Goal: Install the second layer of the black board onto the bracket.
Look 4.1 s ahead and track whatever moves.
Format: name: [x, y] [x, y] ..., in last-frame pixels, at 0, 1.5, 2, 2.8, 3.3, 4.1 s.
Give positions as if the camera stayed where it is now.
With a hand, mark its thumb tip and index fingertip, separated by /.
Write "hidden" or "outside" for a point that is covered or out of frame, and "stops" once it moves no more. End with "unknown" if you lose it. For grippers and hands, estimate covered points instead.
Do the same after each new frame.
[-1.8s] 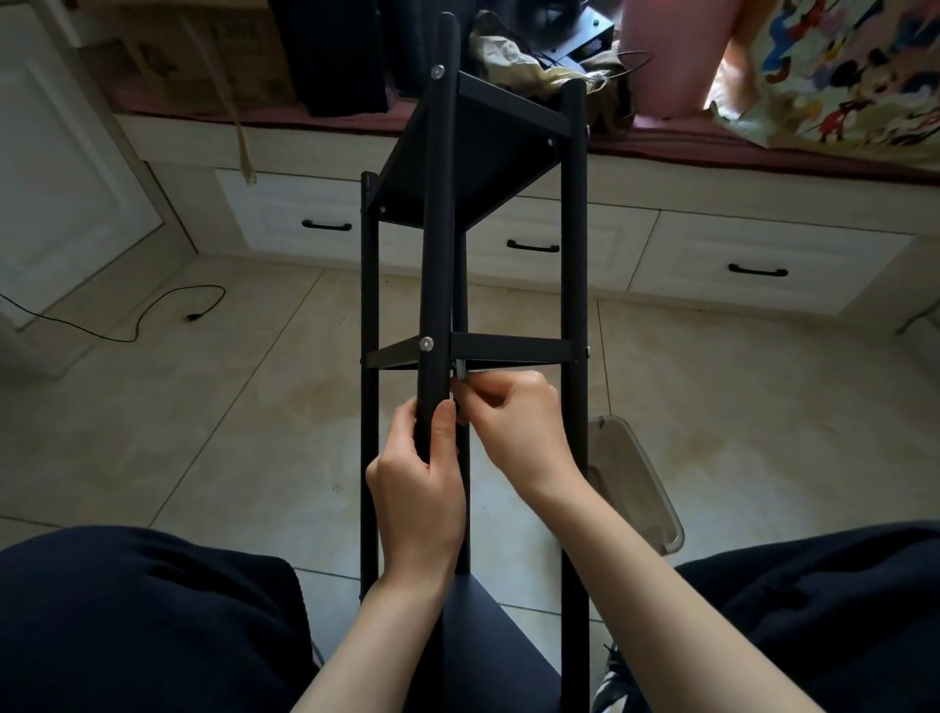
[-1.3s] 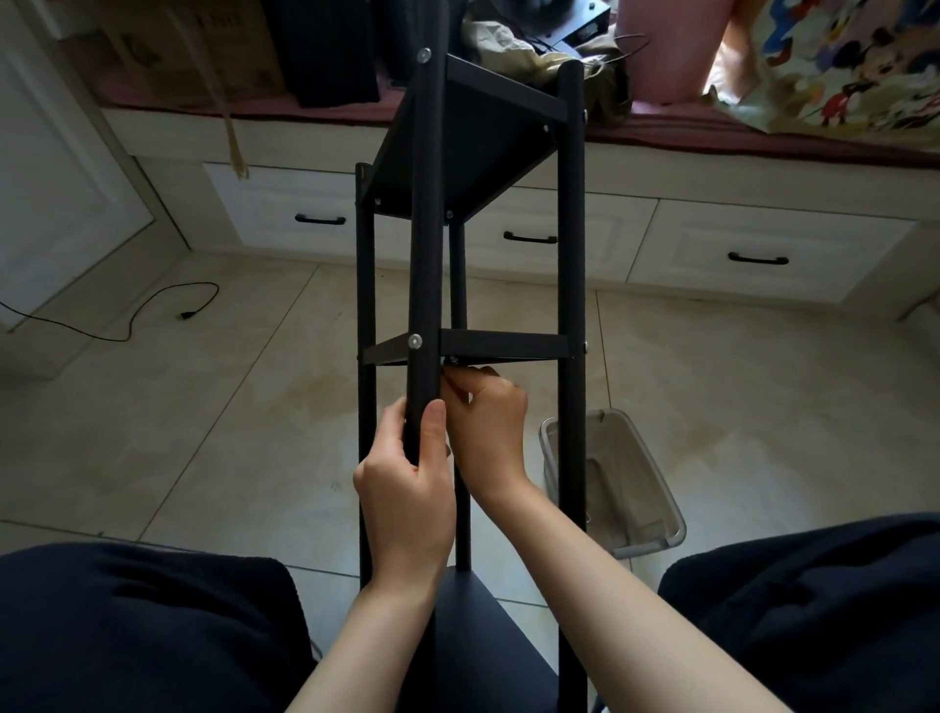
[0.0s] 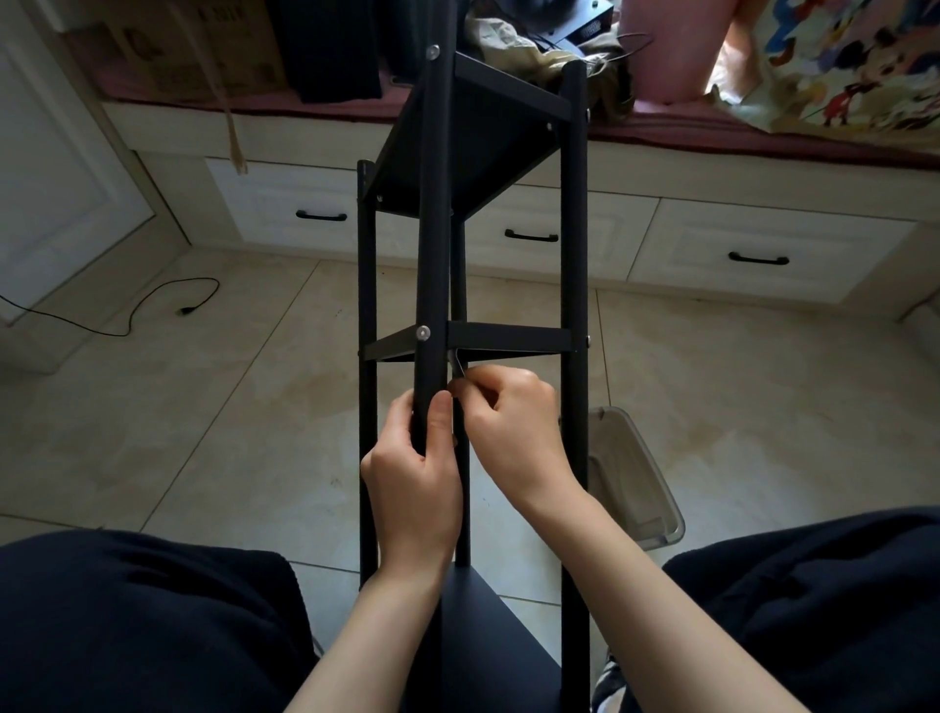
black three-tier shelf rack: [467, 341] [474, 346] [494, 350] [496, 347] [488, 354] [462, 326]
small silver wrench: [458, 368] [541, 356] [601, 281] [586, 238] [528, 239] [486, 209]
left hand: [438, 386]/[446, 399] [442, 389]/[452, 425] [444, 396]/[451, 438] [400, 372]/[408, 402] [500, 445]/[467, 398] [510, 447]/[491, 424]
right hand: [463, 379]/[452, 405] [541, 379]/[532, 403] [589, 304]/[573, 310] [569, 273]/[554, 279] [513, 276]/[498, 286] [480, 246]/[463, 263]

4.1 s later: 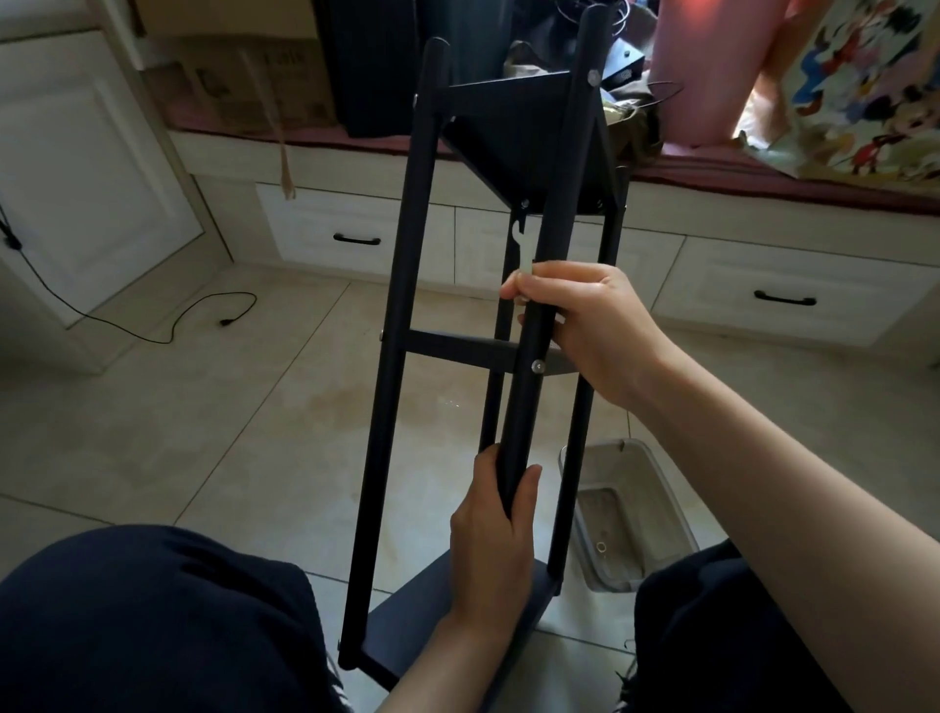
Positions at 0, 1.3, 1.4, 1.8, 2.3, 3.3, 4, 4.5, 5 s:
black three-tier shelf rack: [496, 354] [484, 346] [482, 345] [477, 347] [480, 347] [485, 349] [466, 340] stops
small silver wrench: [526, 250] [495, 390] [490, 383] [474, 375] [477, 373] hidden [435, 367] [431, 358] [417, 356]
left hand: [537, 472]/[517, 449] [472, 453]/[456, 432] [470, 453]/[456, 431] [465, 452]/[453, 431] [464, 454]/[453, 434] [458, 455]/[447, 435] [402, 426]/[398, 432] stops
right hand: [518, 283]/[502, 298] [496, 401]/[483, 424] [488, 393]/[477, 416] [469, 374]/[454, 396] [472, 376]/[460, 392] [454, 381]/[447, 381] [435, 383]/[422, 394] [434, 367]/[420, 375] [412, 360]/[400, 373]

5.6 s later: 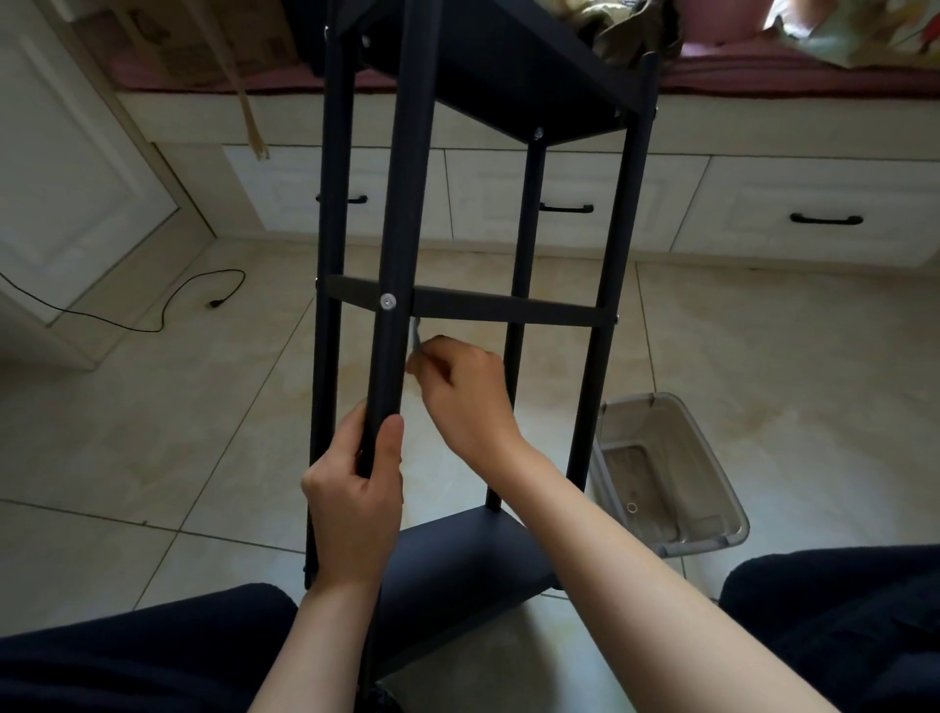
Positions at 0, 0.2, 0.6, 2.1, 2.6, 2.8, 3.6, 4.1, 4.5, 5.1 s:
black three-tier shelf rack: [457, 304] [458, 303] [457, 303] [461, 304] [454, 304] [457, 309] [487, 315] [481, 350] [455, 365] [471, 360]
small silver wrench: [416, 337] [419, 342] [417, 327] hidden [464, 355] [508, 371] [641, 250] [611, 260] [567, 253] [493, 205]
left hand: [389, 416]/[392, 415] [391, 416]/[394, 414] [391, 416]/[394, 416] [394, 419]/[396, 414] [393, 422]/[396, 419] [408, 427]/[402, 402] [426, 443]/[412, 422] [348, 450]/[334, 435] [317, 454]/[330, 459] [509, 460]/[480, 421]
right hand: [416, 353]/[405, 372] [426, 356]/[411, 377] [424, 338]/[402, 352] [410, 325]/[398, 335] [464, 371]/[455, 380] [506, 394]/[508, 399] [624, 272]/[617, 271] [593, 285]/[587, 289] [551, 283]/[543, 290] [473, 244]/[458, 251]

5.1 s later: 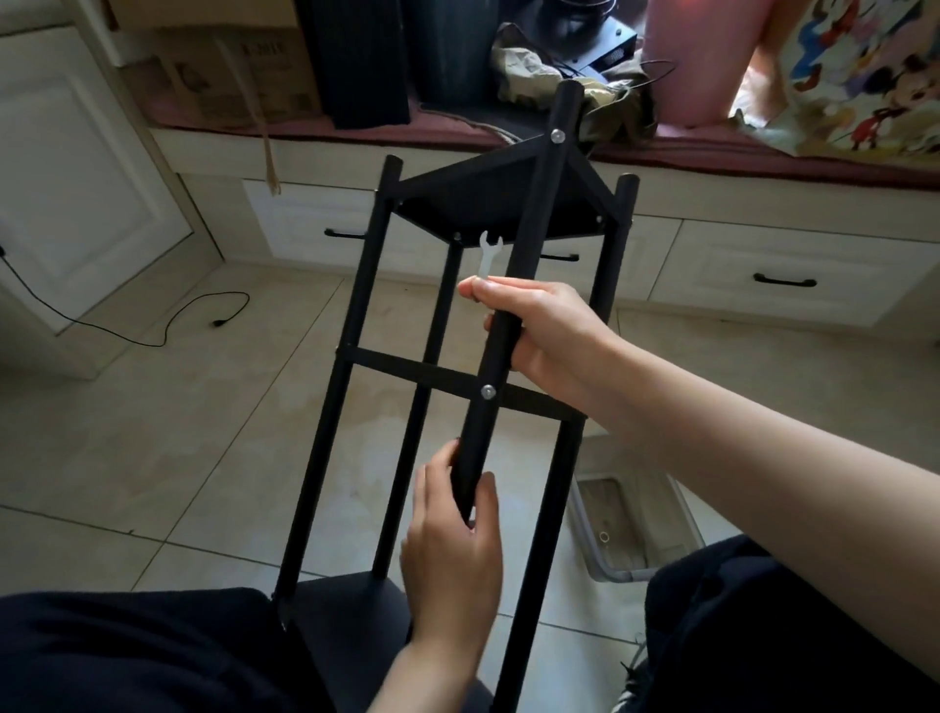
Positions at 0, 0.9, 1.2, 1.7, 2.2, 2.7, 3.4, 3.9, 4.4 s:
black three-tier shelf rack: [461, 384] [514, 373] [504, 372] [518, 373] [502, 374] [491, 369] [488, 368] [484, 369] [477, 370]
small silver wrench: [486, 260] [464, 253] [464, 268] [509, 396] [466, 414] [447, 396] stops
left hand: [489, 471]/[466, 437] [492, 456]/[471, 431] [476, 465]/[450, 421] [484, 461]/[460, 418] [462, 463]/[433, 418] [445, 453]/[423, 410] [444, 453]/[420, 410] [440, 453]/[416, 414] [437, 450]/[422, 418]
right hand: [468, 289]/[456, 294] [466, 285]/[451, 293] [465, 300]/[451, 309] [502, 420]/[495, 428] [469, 432]/[458, 451] [456, 409]/[437, 425] [444, 403]/[436, 431] [435, 396]/[434, 406] [440, 413]/[435, 434]

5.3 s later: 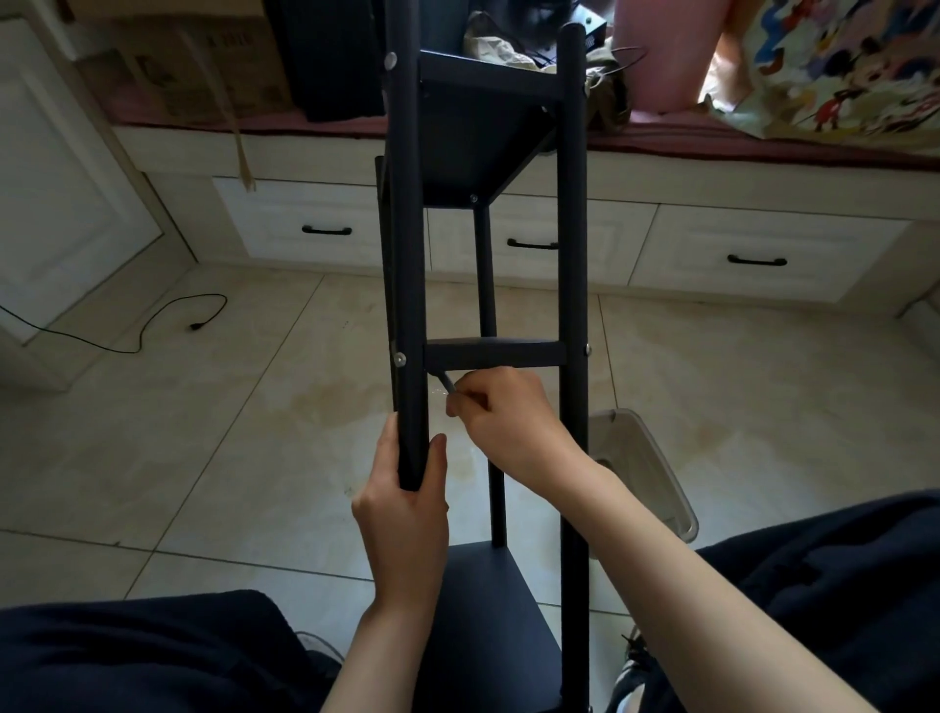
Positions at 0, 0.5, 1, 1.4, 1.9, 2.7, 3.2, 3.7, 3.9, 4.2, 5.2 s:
black three-tier shelf rack: [477, 353] [479, 353] [483, 355] [480, 353] [489, 356] [498, 357] [501, 359] [505, 360] [503, 359] [503, 360] [519, 342]
small silver wrench: [446, 384] [444, 381] [448, 388] [451, 394] [455, 401] [456, 384] [462, 394] [468, 403] [470, 407] [532, 381] [617, 201]
left hand: [436, 440]/[422, 411] [443, 438]/[423, 406] [444, 440]/[425, 406] [441, 441]/[416, 403] [451, 442]/[423, 401] [455, 444]/[425, 404] [457, 447]/[431, 404] [459, 445]/[426, 403] [459, 443]/[429, 406] [456, 448]/[431, 410] [437, 414]/[430, 402]
right hand: [455, 390]/[441, 407] [447, 384]/[434, 401] [433, 385]/[425, 388] [430, 378]/[421, 378] [463, 413]/[458, 438] [460, 386]/[449, 398] [444, 383]/[441, 379] [448, 386]/[443, 387] [467, 426]/[462, 442] [534, 402]/[533, 427] [598, 232]/[587, 241]

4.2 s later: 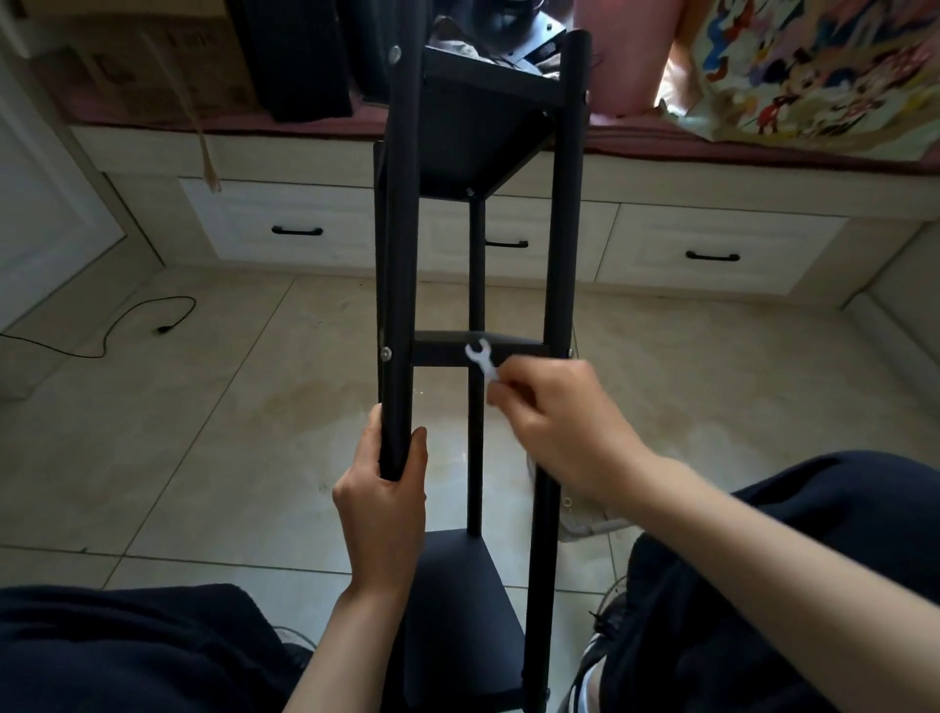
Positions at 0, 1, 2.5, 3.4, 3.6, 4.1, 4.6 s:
black three-tier shelf rack: [463, 348] [476, 330] [416, 329] [417, 329] [421, 337] [418, 339] [427, 345]
small silver wrench: [486, 365] [558, 197] [405, 195] [428, 379] [416, 373] [419, 381] [424, 388]
left hand: [420, 432]/[395, 397] [402, 402]/[396, 391] [418, 397]/[409, 393] [406, 382]/[404, 361] [404, 379]/[404, 353] [406, 387]/[399, 362] [406, 393]/[406, 369]
right hand: [488, 385]/[488, 407] [543, 226]/[532, 234] [398, 230]/[383, 239] [432, 390]/[424, 410] [412, 378]/[413, 401] [417, 384]/[407, 398] [418, 396]/[412, 416]

